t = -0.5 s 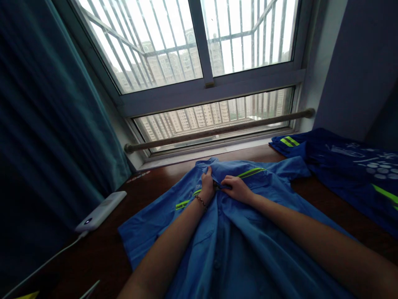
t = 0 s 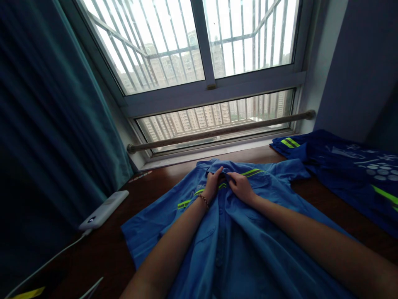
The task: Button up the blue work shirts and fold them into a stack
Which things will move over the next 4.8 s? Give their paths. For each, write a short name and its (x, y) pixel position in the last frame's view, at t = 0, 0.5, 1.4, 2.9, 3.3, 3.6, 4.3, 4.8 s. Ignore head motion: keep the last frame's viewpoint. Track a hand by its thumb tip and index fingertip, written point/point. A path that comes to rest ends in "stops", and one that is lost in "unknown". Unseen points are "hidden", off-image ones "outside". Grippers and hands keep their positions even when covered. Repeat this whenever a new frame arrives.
left hand: (223, 173)/(221, 170) (220, 168)/(221, 170) (217, 167)/(216, 168) (224, 180)/(224, 179) (225, 189)/(223, 186) (223, 181)/(223, 180) (224, 182)/(221, 183) (224, 173)/(223, 172)
right hand: (230, 180)/(225, 177) (229, 187)/(222, 182) (228, 192)/(225, 189) (239, 168)/(235, 171) (238, 171)/(234, 167) (232, 174)/(229, 171) (235, 172)/(234, 167) (228, 176)/(226, 173)

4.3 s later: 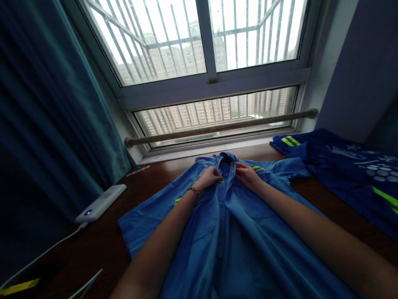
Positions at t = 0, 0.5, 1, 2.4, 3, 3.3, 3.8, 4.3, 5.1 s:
left hand: (223, 179)/(219, 179) (224, 170)/(222, 169) (229, 183)/(227, 180) (223, 176)/(221, 173) (224, 177)/(221, 176) (225, 178)/(223, 177) (225, 177)/(220, 178) (222, 176)/(217, 176) (226, 181)/(222, 175)
right hand: (234, 169)/(233, 164) (227, 173)/(225, 170) (240, 163)/(243, 168) (227, 173)/(224, 171) (227, 174)/(223, 175) (227, 176)/(225, 176) stops

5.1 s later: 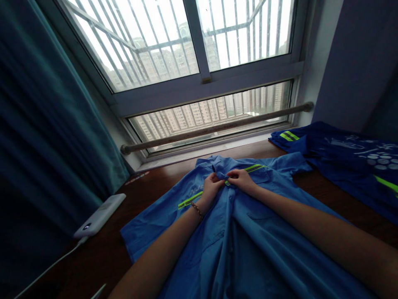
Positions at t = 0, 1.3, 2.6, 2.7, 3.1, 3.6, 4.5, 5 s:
left hand: (228, 181)/(223, 176) (225, 176)/(223, 179) (228, 193)/(227, 195) (226, 198)/(223, 198) (224, 209)/(220, 202) (231, 196)/(226, 194) (232, 198)/(226, 197) (233, 200)/(227, 197)
right hand: (227, 179)/(225, 177) (228, 176)/(228, 175) (242, 184)/(234, 179) (246, 179)/(238, 174) (243, 174)/(237, 177) (237, 188)/(235, 182) (233, 187)/(229, 193) (233, 195)/(229, 195)

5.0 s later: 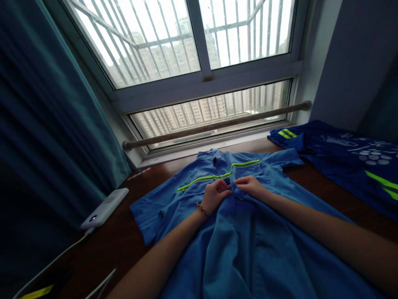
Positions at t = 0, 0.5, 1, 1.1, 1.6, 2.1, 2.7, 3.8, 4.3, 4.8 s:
left hand: (233, 192)/(228, 189) (233, 194)/(230, 192) (231, 190)/(226, 189) (230, 191)/(225, 189) (233, 192)/(227, 189) (235, 194)/(229, 190) (214, 180)/(213, 178) (230, 198)/(231, 198) (229, 203)/(225, 202) (230, 203)/(229, 199)
right hand: (233, 187)/(230, 187) (232, 192)/(232, 191) (232, 192)/(232, 190) (232, 193)/(232, 190) (231, 190)/(234, 193) (232, 186)/(235, 191) (240, 195)/(240, 195) (248, 194)/(244, 191) (245, 206)/(242, 201) (234, 197)/(232, 192)

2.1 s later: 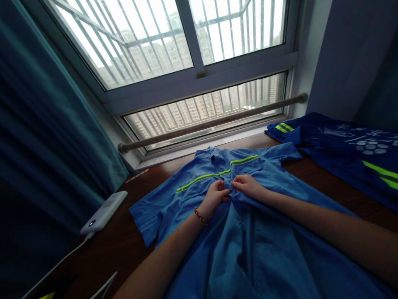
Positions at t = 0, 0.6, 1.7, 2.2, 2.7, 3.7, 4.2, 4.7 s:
left hand: (233, 191)/(227, 187) (212, 178)/(211, 176) (229, 196)/(230, 195) (228, 200)/(224, 200) (229, 201)/(228, 197) (230, 199)/(227, 194) (226, 193)/(222, 192) (233, 202)/(230, 201)
right hand: (231, 183)/(234, 188) (239, 192)/(239, 192) (247, 191)/(243, 187) (244, 202)/(240, 198) (232, 194)/(231, 190) (231, 200)/(227, 200) (232, 192)/(226, 191) (236, 192)/(229, 193)

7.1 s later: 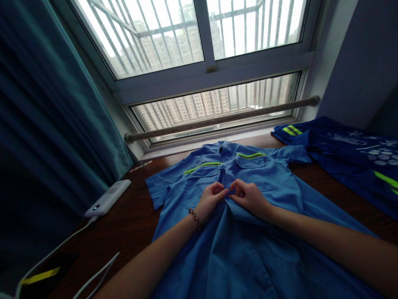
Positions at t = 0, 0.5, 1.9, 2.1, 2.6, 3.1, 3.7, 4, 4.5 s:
light blue short-sleeved work shirt with neon chest stripes: (232, 212) (232, 212) (232, 212) (232, 213) (233, 217) (236, 217) (239, 228) (240, 228) (241, 222)
left hand: (230, 191)/(225, 191) (230, 195)/(224, 189) (232, 198)/(226, 188) (233, 196)/(227, 187) (226, 190)/(223, 190) (228, 192)/(224, 195) (249, 248)/(240, 231) (237, 222)/(235, 214) (226, 194)/(228, 190)
right hand: (230, 196)/(231, 192) (229, 191)/(230, 191) (229, 190)/(234, 194) (230, 188)/(236, 192) (238, 222)/(240, 220) (245, 216)/(249, 205) (262, 245)/(261, 231) (259, 228)/(260, 225) (250, 210)/(245, 188)

